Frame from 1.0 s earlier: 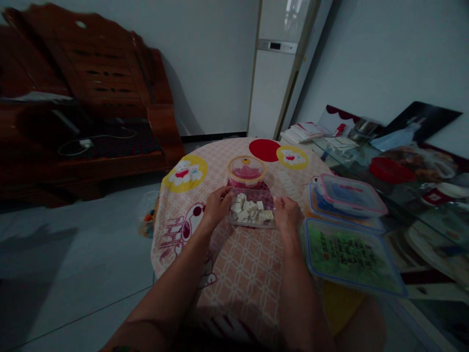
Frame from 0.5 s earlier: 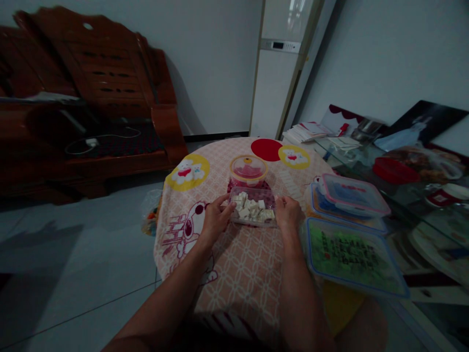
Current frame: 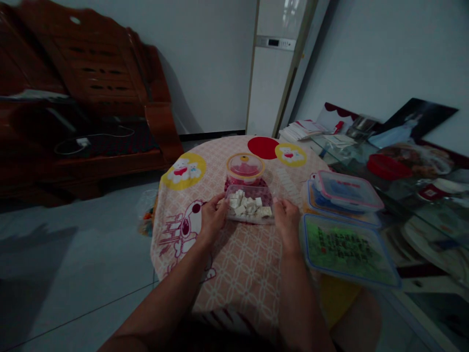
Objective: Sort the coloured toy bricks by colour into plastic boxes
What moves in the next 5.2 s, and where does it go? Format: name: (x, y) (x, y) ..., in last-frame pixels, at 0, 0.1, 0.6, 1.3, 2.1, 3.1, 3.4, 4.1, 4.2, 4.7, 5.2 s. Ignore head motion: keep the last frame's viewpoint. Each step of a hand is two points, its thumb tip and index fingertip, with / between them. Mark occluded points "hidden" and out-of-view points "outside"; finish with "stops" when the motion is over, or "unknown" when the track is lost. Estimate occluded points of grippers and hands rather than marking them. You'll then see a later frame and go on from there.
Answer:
bunch of white toy bricks: (249, 206) (249, 205) (248, 206) (249, 208) (248, 208) (249, 216) (246, 213) (246, 212) (246, 213) (249, 208) (250, 209)
round plastic tub: (245, 173) (245, 173) (245, 173) (245, 173) (245, 173) (245, 173) (245, 173) (262, 164) stops
round orange-rimmed lid: (245, 165) (245, 165) (245, 165) (245, 165) (245, 165) (245, 165) (245, 165) (264, 158) stops
bunch of red toy bricks: (245, 176) (245, 176) (245, 176) (245, 176) (245, 176) (245, 176) (245, 176) (261, 168) stops
left hand: (230, 199)/(229, 195) (230, 200)/(228, 195) (231, 200)/(230, 194) (233, 201)/(232, 196) (225, 194)/(229, 195) (228, 201)/(221, 212) (225, 195)/(222, 201) (245, 170)/(250, 170) (246, 167)/(252, 170) (237, 189)/(236, 191) (239, 191)/(236, 191)
right hand: (276, 200)/(274, 210) (277, 204)/(275, 216) (275, 209)/(275, 224) (278, 191)/(280, 206) (281, 194)/(278, 206) (278, 196)/(280, 210) unknown

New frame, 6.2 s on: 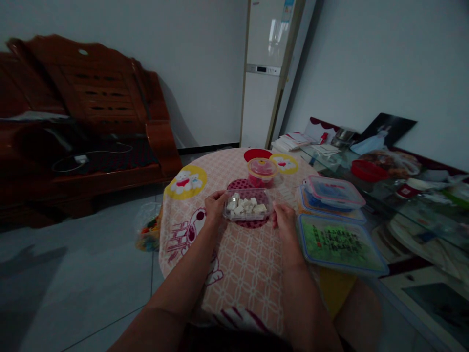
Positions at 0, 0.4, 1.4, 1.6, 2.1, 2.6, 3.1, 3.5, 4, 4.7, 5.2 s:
clear rectangular plastic box: (247, 207) (246, 204) (251, 207) (250, 207) (251, 207) (249, 206) (249, 207) (257, 210) (258, 209) (261, 209) (263, 210)
clear rectangular lid: (247, 203) (246, 201) (251, 203) (250, 203) (251, 203) (249, 201) (248, 202) (256, 205) (258, 205) (261, 205) (262, 206)
bunch of white toy bricks: (246, 206) (245, 204) (250, 207) (250, 207) (250, 207) (248, 207) (240, 206) (245, 204) (245, 202) (259, 205) (261, 206)
left hand: (229, 194)/(228, 194) (227, 193)/(226, 192) (233, 195)/(232, 195) (232, 195)/(232, 194) (231, 195)/(232, 194) (231, 196)/(229, 197) (237, 193)/(235, 195) (236, 195)/(233, 199) (235, 203)/(236, 193) (236, 208)/(240, 193) (238, 210)/(241, 193)
right hand: (275, 203)/(275, 217) (270, 205)/(274, 218) (274, 206)/(278, 216) (275, 207)/(279, 218) (276, 209)/(280, 220) (272, 202)/(272, 210) (242, 213)/(241, 213) (233, 216)/(234, 220) (236, 212)/(236, 217) (232, 212)/(237, 213) (236, 209)/(236, 213)

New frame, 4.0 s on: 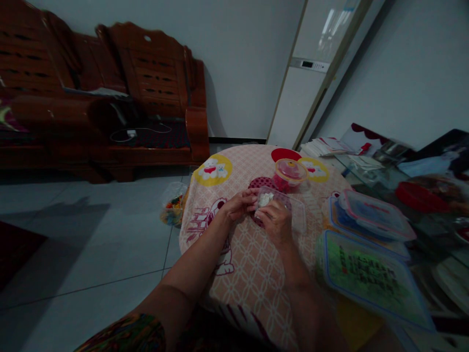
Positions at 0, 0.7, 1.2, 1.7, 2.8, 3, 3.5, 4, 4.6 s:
clear rectangular plastic box: (281, 212) (283, 213) (285, 214) (270, 207) (270, 203) (270, 204) (270, 204) (268, 212) (268, 212)
clear rectangular lid: (281, 208) (284, 209) (285, 210) (271, 202) (271, 201) (270, 201) (271, 200) (269, 208) (269, 206)
bunch of white toy bricks: (268, 201) (282, 208) (284, 210) (269, 206) (270, 203) (269, 204) (270, 204) (270, 211) (269, 213)
left hand: (257, 201)/(260, 190) (258, 206)/(264, 191) (260, 208)/(265, 191) (254, 194)/(258, 187) (262, 201)/(259, 187) (262, 200)/(260, 190) (262, 198)/(261, 188) (265, 198)/(269, 194) (255, 187)/(252, 186)
right hand: (258, 210)/(256, 215) (253, 209)/(258, 211) (257, 207)/(257, 211) (294, 205)/(293, 195) (287, 212)/(294, 226) (287, 212)/(294, 225) (286, 212)/(288, 224) (297, 208)/(293, 217) (292, 221)/(292, 232)

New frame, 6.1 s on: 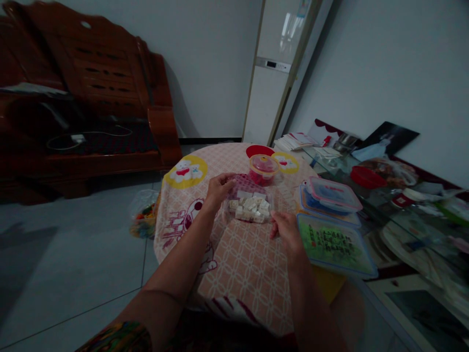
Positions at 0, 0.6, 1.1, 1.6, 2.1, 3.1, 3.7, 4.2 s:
clear rectangular lid: (251, 198) (250, 195) (247, 196) (242, 194) (205, 178) (231, 163) hidden hidden
left hand: (237, 182)/(237, 177) (235, 182)/(236, 177) (235, 183)/(237, 180) (233, 178)/(234, 174) (201, 166)/(193, 158) (230, 169)/(234, 165) (237, 189)/(234, 198) unknown

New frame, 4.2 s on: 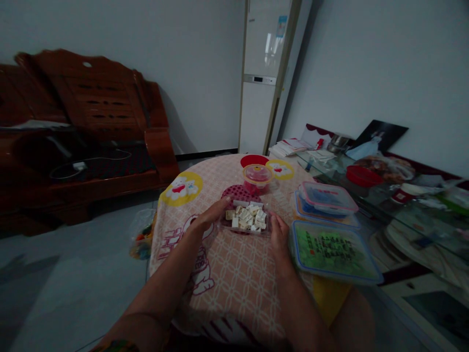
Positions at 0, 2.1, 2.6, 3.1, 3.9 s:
clear rectangular plastic box: (246, 217) hidden (286, 170) (284, 174) (282, 180)

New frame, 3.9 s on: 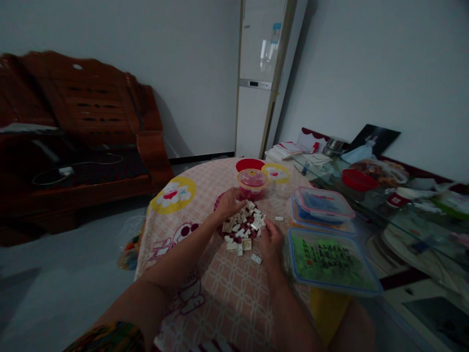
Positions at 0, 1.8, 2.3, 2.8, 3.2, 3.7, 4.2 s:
round orange-rimmed lid: (253, 179) (247, 181) (251, 183) (252, 183) (252, 182) (243, 173) (243, 179)
right hand: (264, 228)/(261, 221) (258, 187)/(262, 191) (262, 205)/(267, 197) (264, 209)/(269, 201) (263, 208)/(268, 201) (265, 208)/(268, 201) (268, 198)/(257, 195)

